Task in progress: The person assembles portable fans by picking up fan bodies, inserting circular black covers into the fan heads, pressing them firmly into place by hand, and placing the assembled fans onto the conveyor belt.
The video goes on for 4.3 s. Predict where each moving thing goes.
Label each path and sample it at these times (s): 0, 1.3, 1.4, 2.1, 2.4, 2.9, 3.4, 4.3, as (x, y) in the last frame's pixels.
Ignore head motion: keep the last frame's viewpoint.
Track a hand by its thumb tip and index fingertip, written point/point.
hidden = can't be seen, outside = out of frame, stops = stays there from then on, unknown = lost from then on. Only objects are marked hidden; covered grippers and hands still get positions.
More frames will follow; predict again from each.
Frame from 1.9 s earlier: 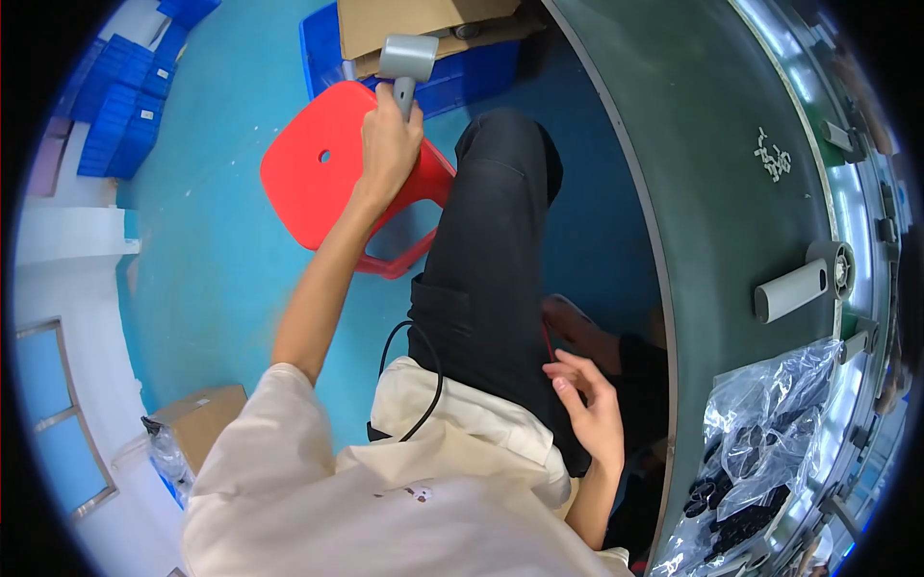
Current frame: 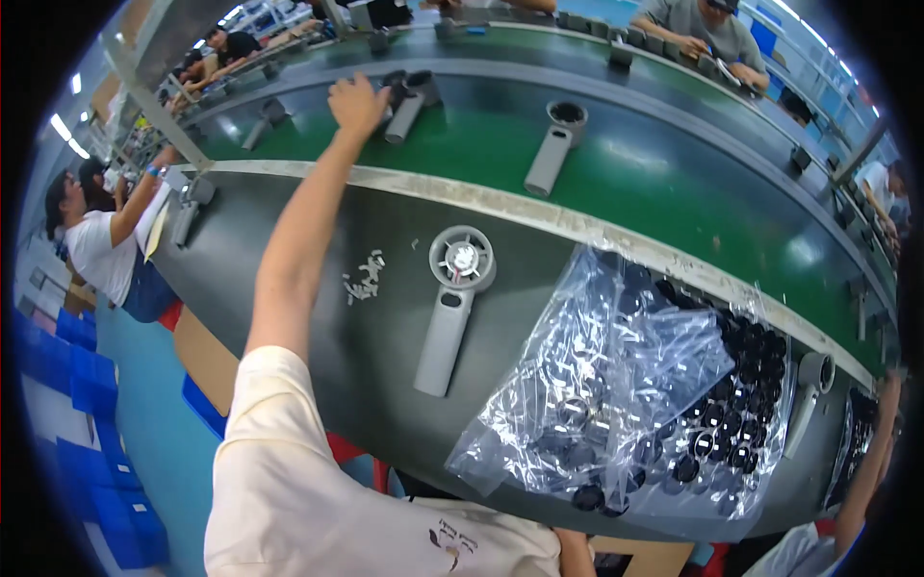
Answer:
gray handheld fan: (384, 98) (266, 400) (285, 400) (574, 445) (562, 448) (576, 440) (584, 451) (640, 453)
small gray plastic clip: hidden hidden hidden (624, 456) (589, 474) (617, 452) (624, 474) (662, 428)
left hand: (388, 80)/(363, 85) (265, 402)/(286, 374) (284, 407)/(304, 367) (586, 481)/(588, 461) (582, 481)/(579, 461) (593, 470)/(590, 450) (600, 483)/(595, 458) (649, 478)/(660, 438)
right hand: (432, 499)/(441, 490) (412, 220)/(409, 211) (398, 205)/(404, 191) (665, 465)/(652, 464) (616, 470)/(611, 476) (661, 478)/(674, 479) (651, 474)/(661, 480) (696, 469)/(708, 463)

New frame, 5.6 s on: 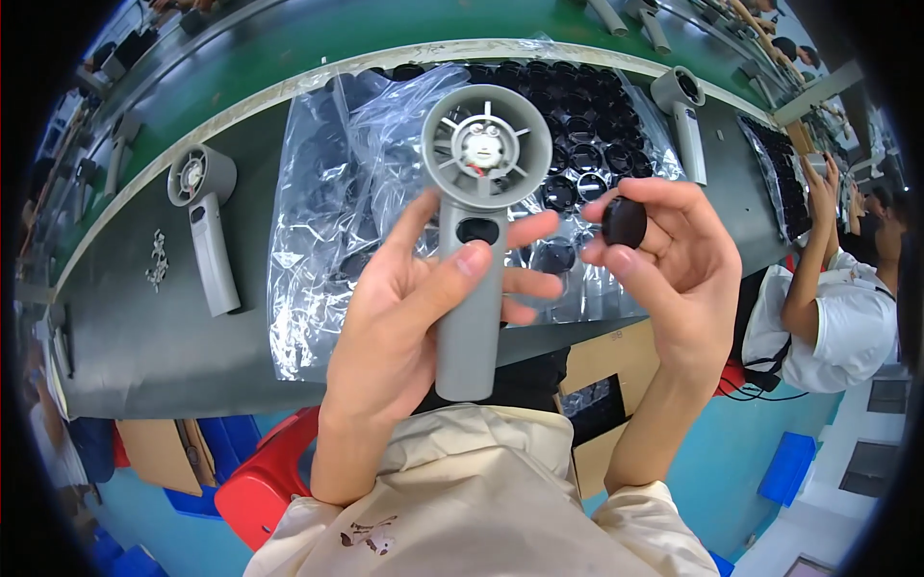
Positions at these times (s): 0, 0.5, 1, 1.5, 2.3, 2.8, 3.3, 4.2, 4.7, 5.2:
gray handheld fan: (476, 228) (496, 234) (506, 233) (513, 253) (552, 303) (529, 294) (519, 291) (502, 293) (512, 276) (493, 291)
round black cover: (624, 222) (602, 239) (612, 268) (595, 265) (659, 259) (635, 243) (625, 248) (576, 241) (584, 221) (495, 269)
small gray plastic clip: (484, 186) (512, 194) (525, 196) (529, 219) hidden hidden hidden hidden hidden hidden
left hand: (478, 229)/(495, 189) (505, 246)/(481, 173) (520, 245)/(491, 175) (523, 269)/(492, 186) (600, 365)/(533, 224) (572, 351)/(501, 217) (556, 347)/(491, 215) (546, 345)/(475, 218) (543, 348)/(503, 210) (531, 314)/(410, 120)
right hand: (620, 249)/(625, 188) (581, 254)/(609, 199) (586, 281)/(614, 220) (591, 305)/(618, 232) (642, 317)/(696, 216) (620, 309)/(669, 202) (626, 305)/(659, 196) (571, 291)/(598, 170) (591, 243)/(670, 123) (549, 279)/(528, 149)

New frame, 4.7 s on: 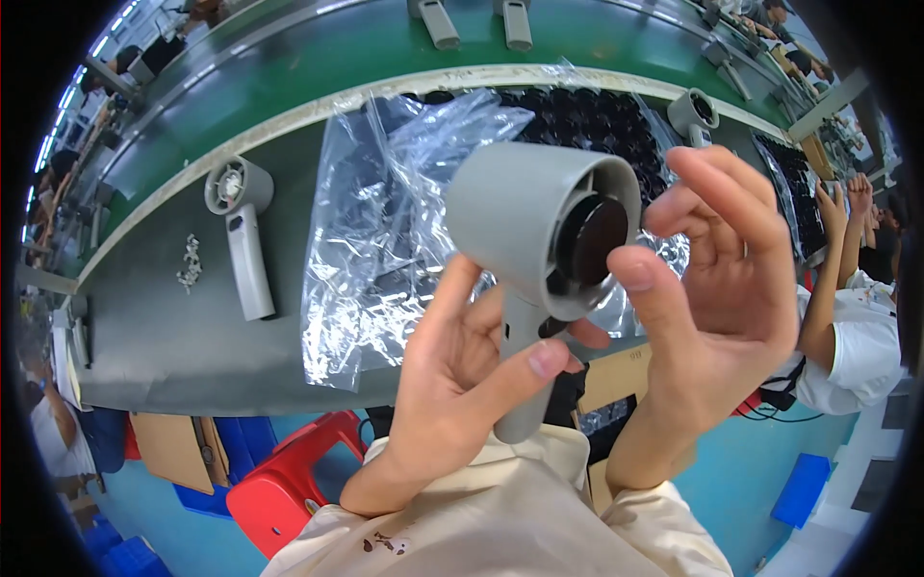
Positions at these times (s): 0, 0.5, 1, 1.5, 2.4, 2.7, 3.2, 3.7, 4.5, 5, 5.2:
gray handheld fan: (531, 288) (514, 298) (496, 295) (490, 293) (481, 328) (471, 305) (455, 320) (447, 337) (392, 294) (431, 275) (458, 272)
round black cover: (593, 239) (516, 279) (501, 313) (506, 322) (485, 329) (467, 314) (420, 353) (414, 347) (402, 334) (514, 272) (539, 258)
left hand: (558, 353)/(524, 229) (543, 313)/(445, 151) (485, 337)/(423, 183) (510, 365)/(459, 229) (490, 373)/(455, 234) (459, 341)/(406, 198) (458, 413)/(411, 198) (464, 406)/(475, 332) (385, 401)/(327, 129) (487, 337)/(318, 130) (473, 376)/(421, 236)
right hand: (599, 258)/(668, 150) (560, 288)/(546, 176) (542, 362)/(563, 181) (567, 334)/(532, 186) (480, 364)/(528, 234) (473, 345)/(539, 189) (447, 346)/(466, 215) (447, 370)/(457, 241) (391, 384)/(461, 92) (571, 280)/(488, 108) (574, 299)/(525, 92)

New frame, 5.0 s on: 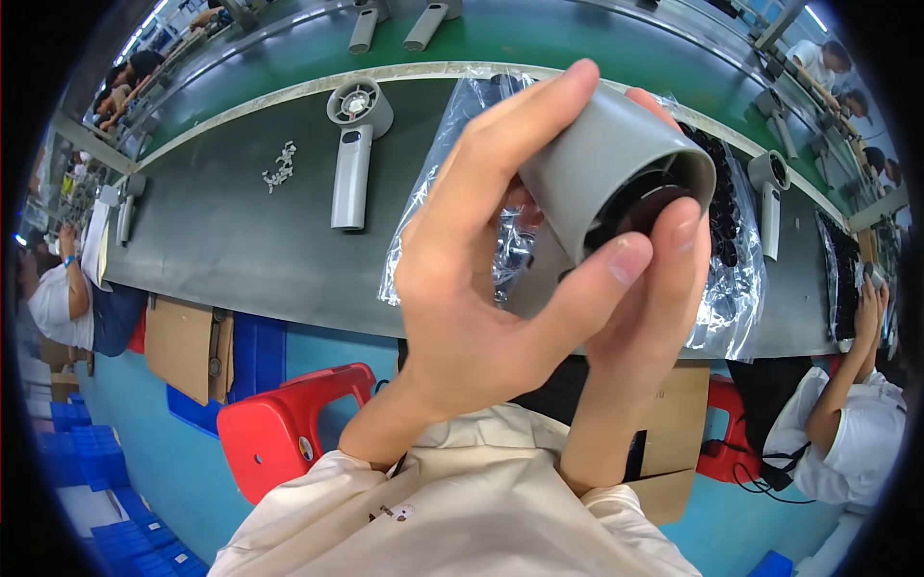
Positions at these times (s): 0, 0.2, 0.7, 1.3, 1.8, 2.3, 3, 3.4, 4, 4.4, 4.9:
gray handheld fan: (589, 199) (593, 210) (551, 212) (540, 137) (433, 303) (236, 422) (259, 369) (272, 361) (272, 375) (137, 255) (364, 41)
round black cover: (653, 213) (653, 216) (669, 261) (638, 228) (533, 297) (214, 401) hidden hidden hidden (130, 226) (375, 16)
left hand: (626, 255)/(550, 62) (604, 287)/(611, 157) (697, 287)/(527, 80) (646, 315)/(557, 99) (118, 415)/(239, 186) (246, 415)/(255, 427) (251, 394)/(244, 392) (258, 389)/(250, 388) (261, 395)/(246, 387) (146, 259)/(140, 253) (373, 28)/(343, 39)
right hand: (704, 213)/(636, 106) (702, 228)/(665, 104) (725, 273)/(711, 149) (684, 205)/(625, 169) (497, 321)/(515, 210) (371, 454)/(324, 417) (452, 348)/(451, 349) (455, 349)/(455, 351) (459, 352)/(461, 356) (475, 354)/(478, 358) (479, 320)/(482, 322)

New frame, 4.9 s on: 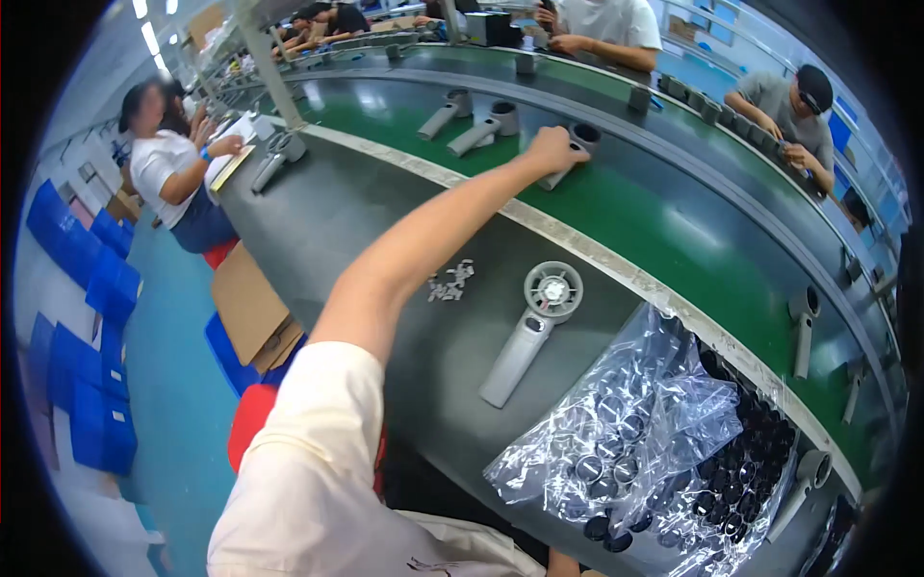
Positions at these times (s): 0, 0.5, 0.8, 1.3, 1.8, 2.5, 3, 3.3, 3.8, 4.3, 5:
gray handheld fan: (569, 156) (432, 151) stops
gray handheld fan: (446, 113) (443, 103) (432, 88) (428, 307) (640, 451) (377, 392) (369, 367) (380, 364) (454, 375) (522, 407) (552, 427)
round black cover: (586, 133) (538, 105) (538, 105) (538, 105) (538, 105) (538, 105) (538, 105) (538, 105) hidden hidden hidden
small gray plastic clip: hidden hidden hidden hidden hidden hidden hidden hidden (533, 355) (571, 437) (569, 448)
left hand: (587, 158)/(555, 148) (439, 113)/(430, 109) (415, 93)/(403, 96) (389, 293)/(453, 297) (635, 444)/(656, 452) (360, 390)/(409, 368) (361, 363)/(400, 349) (369, 356)/(409, 337) (457, 395)/(489, 366) (526, 440)/(552, 417) (565, 464)/(567, 459)
right hand: (526, 457)/(527, 457) (537, 499)/(541, 496) outside (666, 510)/(677, 511) (643, 514)/(662, 513) (485, 267)/(474, 255) (466, 268)/(464, 263) (464, 259)/(458, 251) (540, 368)/(540, 345) (583, 451)/(580, 432) (586, 446)/(580, 437)

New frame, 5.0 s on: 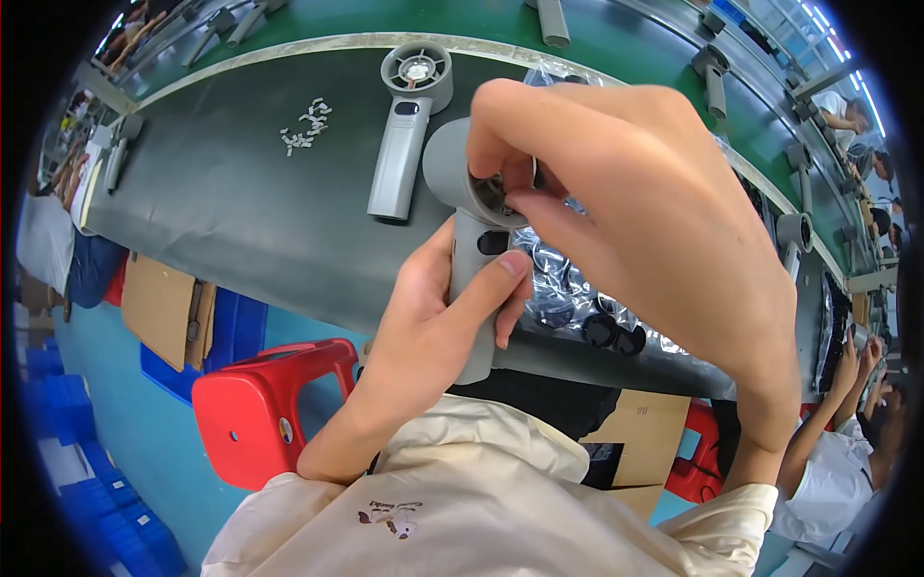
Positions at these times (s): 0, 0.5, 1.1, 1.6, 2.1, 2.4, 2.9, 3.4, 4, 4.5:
gray handheld fan: (484, 235) (521, 206) (553, 248) (565, 241) (598, 269) (595, 263) (588, 259) (573, 245) (563, 234) (711, 276)
round black cover: hidden hidden (616, 405) (723, 282) (703, 279) (685, 269) (684, 251) (654, 226) (633, 207) (733, 294)
small gray plastic clip: (508, 198) (530, 174) (560, 224) (591, 218) hidden hidden hidden hidden hidden hidden
left hand: (519, 253)/(519, 252) (555, 236)/(563, 219) (584, 265)/(582, 240) (597, 273)/(596, 262) (619, 303)/(548, 165) (613, 309)/(541, 154) (606, 302)/(531, 157) (587, 279)/(501, 161) (579, 268)/(499, 158) (661, 306)/(597, 145)
right hand: (533, 191)/(515, 164) (642, 226)/(671, 207) (606, 388)/(631, 384) (715, 311)/(741, 221) (695, 328)/(733, 234) (673, 317)/(717, 234) (667, 293)/(710, 213) (634, 275)/(672, 196) (625, 251)/(656, 189) (743, 312)/(737, 209)

